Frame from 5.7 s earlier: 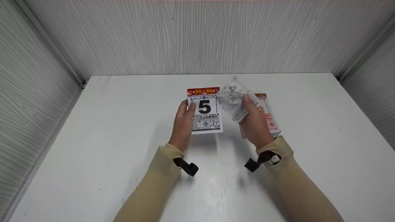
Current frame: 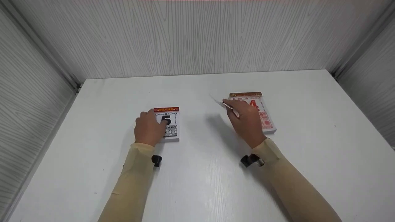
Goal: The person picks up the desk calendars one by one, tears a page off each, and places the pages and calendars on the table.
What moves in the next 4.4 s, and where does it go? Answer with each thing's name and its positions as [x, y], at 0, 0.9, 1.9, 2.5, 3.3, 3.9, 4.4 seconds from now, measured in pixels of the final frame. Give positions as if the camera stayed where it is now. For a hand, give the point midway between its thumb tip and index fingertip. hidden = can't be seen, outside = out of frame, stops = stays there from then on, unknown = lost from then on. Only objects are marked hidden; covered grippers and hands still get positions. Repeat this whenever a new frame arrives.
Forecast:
black-print calendar page numbered 4: [225, 105] [212, 112] [196, 116] [196, 125] stops
left hand: [157, 113] [176, 98] [179, 106] [180, 111] [175, 114] [174, 120] [173, 118]
right hand: [223, 101] [216, 108] [194, 117] [189, 137] [205, 122] [249, 100] [257, 101]

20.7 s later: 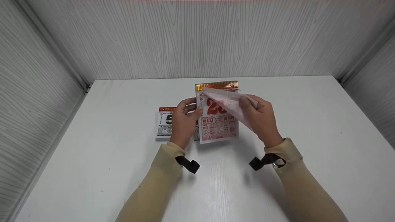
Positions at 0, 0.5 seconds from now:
right hand: [235, 95] [229, 101]

